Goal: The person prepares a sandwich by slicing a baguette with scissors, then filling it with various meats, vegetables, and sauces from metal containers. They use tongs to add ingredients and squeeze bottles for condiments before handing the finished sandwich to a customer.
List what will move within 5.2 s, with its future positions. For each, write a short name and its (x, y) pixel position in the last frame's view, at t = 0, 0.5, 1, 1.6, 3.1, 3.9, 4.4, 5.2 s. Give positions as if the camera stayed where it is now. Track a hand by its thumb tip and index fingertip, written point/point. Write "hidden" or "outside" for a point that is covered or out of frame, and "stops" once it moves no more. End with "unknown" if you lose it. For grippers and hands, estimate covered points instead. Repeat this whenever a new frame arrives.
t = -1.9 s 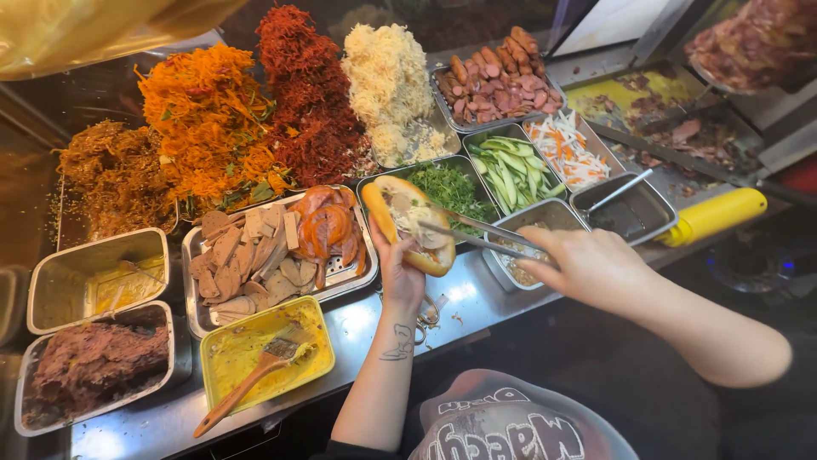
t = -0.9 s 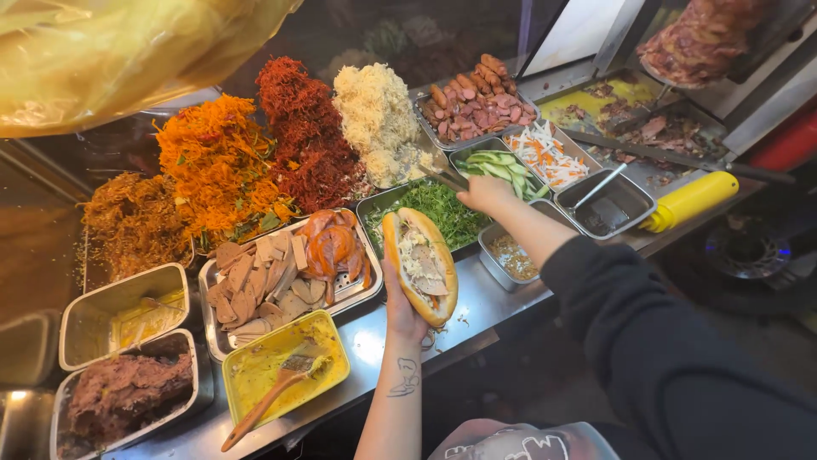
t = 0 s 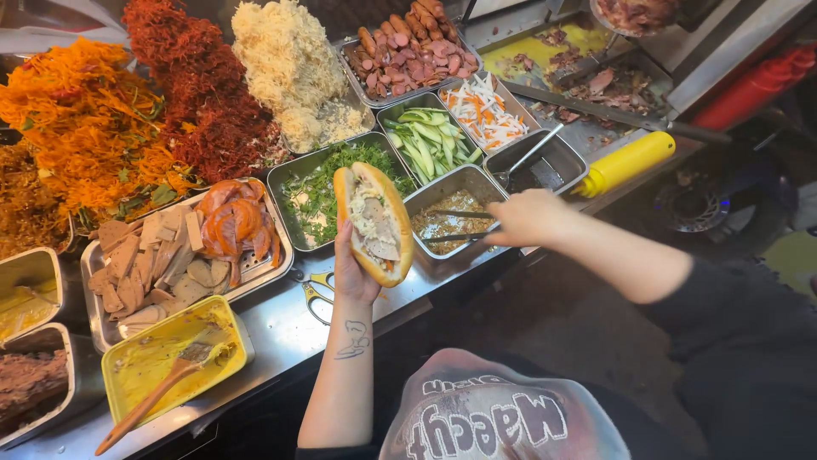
filled baguette sandwich: (374, 222) (382, 218) (385, 222) (401, 223) (418, 241) (457, 168) (497, 165) (468, 152)
metal tongs: (460, 226) (458, 229) (483, 191) (452, 198) (444, 209) stops
metal sauce spoon: (530, 153) (530, 153) (530, 153) (530, 153) (526, 154) (545, 163) (564, 103) (540, 177)
left hand: (348, 219)/(340, 198) (369, 223)/(342, 196) (360, 227)/(353, 200) (380, 228)/(362, 195) (405, 230)/(417, 216) (466, 165)/(423, 142) (483, 159)/(465, 132) (465, 155)/(428, 132)
right hand: (485, 238)/(494, 217) (502, 258)/(496, 235) (502, 206)/(508, 194) (494, 228)/(493, 208) (550, 120)/(552, 124) (590, 148)/(581, 153) (625, 87)/(608, 90) (569, 174)/(559, 173)

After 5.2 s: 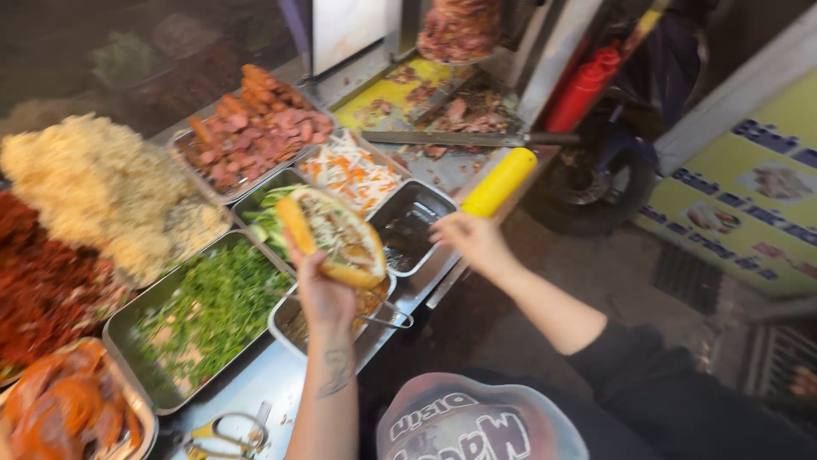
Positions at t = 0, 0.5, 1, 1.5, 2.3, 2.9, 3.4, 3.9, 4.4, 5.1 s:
filled baguette sandwich: (332, 238) (356, 254) (430, 239) (445, 245) (430, 252) (501, 213) (522, 199) (532, 191) (546, 190) (390, 269)
yellow squeeze bottle: (498, 184) (502, 190) (627, 87) (581, 134) (540, 183) (558, 184) stops
red squeeze bottle: (574, 100) (574, 100) (574, 100) (574, 100) (574, 100) (580, 92) (604, 101) (644, 104) (666, 66) (595, 89)
left hand: (325, 247)/(284, 226) (345, 277)/(311, 236) (416, 246)/(399, 204) (428, 244)/(417, 202) (405, 270)/(404, 227) (488, 225)/(472, 190) (513, 200)/(490, 171) (524, 189)/(503, 160) (533, 196)/(515, 160) (402, 297)/(376, 244)
right hand: (444, 225)/(436, 225) (492, 174)/(503, 176) (557, 131)/(585, 86) (506, 179)/(542, 114) (512, 176)/(515, 178) (583, 88)/(568, 93) (599, 98)/(579, 103) (607, 149)/(604, 98) (633, 87)/(632, 57) (574, 117)/(561, 103)

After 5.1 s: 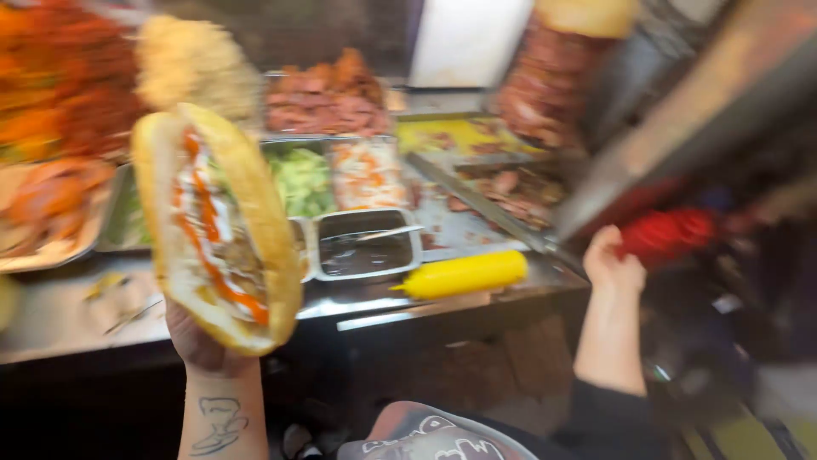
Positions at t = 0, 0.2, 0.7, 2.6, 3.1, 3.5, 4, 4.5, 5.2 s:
filled baguette sandwich: (217, 230) (16, 350) outside hidden hidden hidden hidden hidden hidden
metal tongs: (262, 256) (262, 256) (230, 254) hidden outside outside outside outside outside
red squeeze bottle: (657, 238) (628, 240) stops
left hand: (195, 255)/(233, 206) outside outside outside outside outside outside outside outside
right hand: (631, 256)/(620, 232) (433, 237)/(425, 221) (238, 301)/(253, 261) unknown

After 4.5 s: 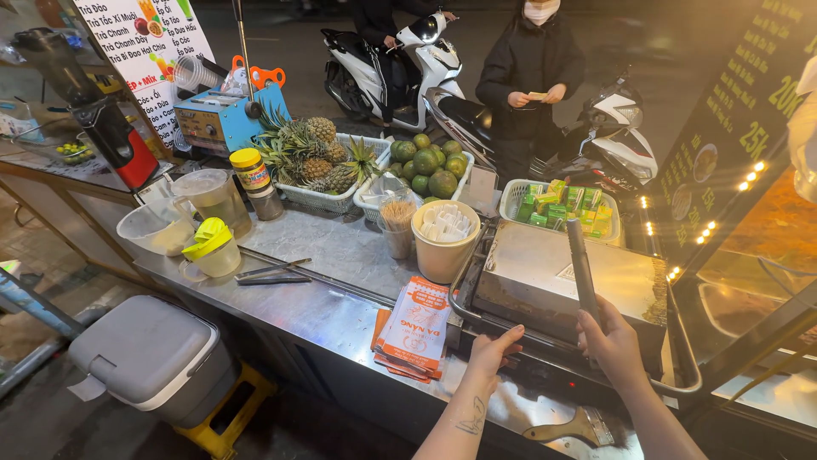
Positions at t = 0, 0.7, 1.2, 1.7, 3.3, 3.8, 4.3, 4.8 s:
metal tongs: (582, 275) (614, 332) (604, 388) (587, 337) hidden outside outside outside
sandwich press lid: (571, 287) (569, 289) (584, 251) (590, 225) (570, 288) (557, 285) stops
left hand: (523, 328)/(506, 334) (529, 344)/(518, 327) (538, 235)/(563, 215) (548, 199)/(580, 160) (521, 338)/(529, 331) (514, 345)/(523, 326) (682, 431)/(695, 431) outside
right hand: (582, 314)/(583, 292) (598, 383)/(607, 355) (616, 425)/(611, 425) (588, 342)/(584, 341) unknown

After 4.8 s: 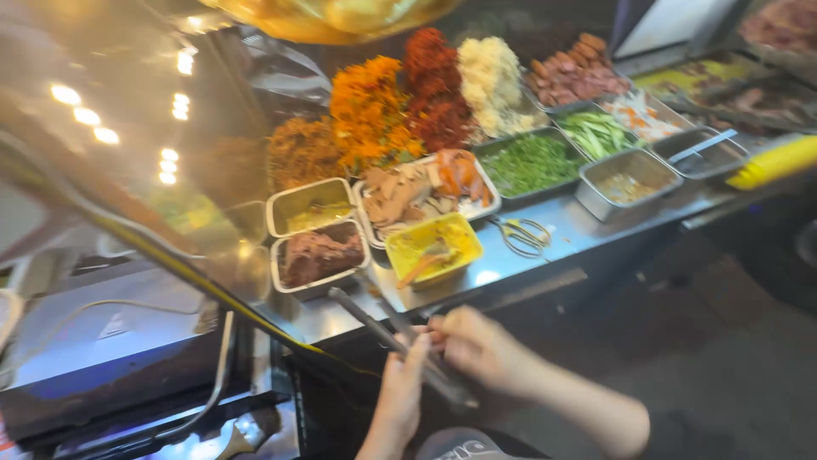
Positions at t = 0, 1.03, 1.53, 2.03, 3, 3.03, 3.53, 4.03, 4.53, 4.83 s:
metal tongs: (398, 342) (459, 338) (329, 450) outside outside outside (684, 209) (750, 107) (755, 99) (782, 112)
yellow-handled scissors: (518, 235) (616, 293) (467, 395) (399, 413) outside outside outside outside outside outside
left hand: (425, 342)/(424, 332) (467, 356)/(458, 334) outside outside outside outside (674, 239)/(665, 216) (739, 122)/(717, 125) (746, 121)/(739, 122) (786, 125)/(780, 133)
right hand: (451, 342)/(439, 316) (604, 289)/(611, 313) (484, 396)/(459, 408) (417, 409)/(397, 426) outside outside (815, 430)/(761, 424) outside outside outside/(801, 177)

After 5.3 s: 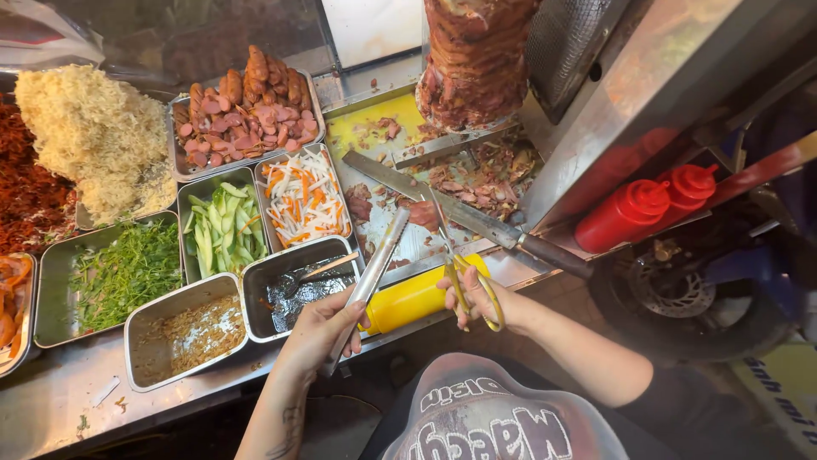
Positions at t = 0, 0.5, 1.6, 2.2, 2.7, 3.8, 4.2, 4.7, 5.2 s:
metal tongs: (373, 275) (364, 285) (368, 256) (444, 217) (467, 218) (378, 224) (397, 245) (378, 254) (381, 252)
yellow-handled scissors: (460, 266) (448, 276) (526, 264) (650, 344) (653, 346) (555, 284) (471, 268) (471, 257) (463, 261)
long carving knife: (462, 213) (462, 213) (457, 230) (515, 241) (521, 240) (499, 229) stops
slice of roast pork: hidden hidden hidden hidden hidden (406, 209) (437, 200) (429, 202) (430, 197)
left hand: (362, 304)/(374, 306) (350, 315)/(363, 298) (353, 293)/(338, 257) (420, 245)/(427, 216) (454, 230)/(451, 197) (362, 250)/(355, 236) (378, 276)/(374, 258) (361, 283)/(361, 269) (367, 281)/(367, 270)
right hand: (476, 270)/(439, 288) (464, 280)/(429, 293) (528, 301)/(541, 280) (621, 384)/(641, 366) (622, 389)/(645, 370) (555, 314)/(574, 298) (489, 263)/(449, 296) (479, 251)/(469, 287) (476, 253)/(452, 287)

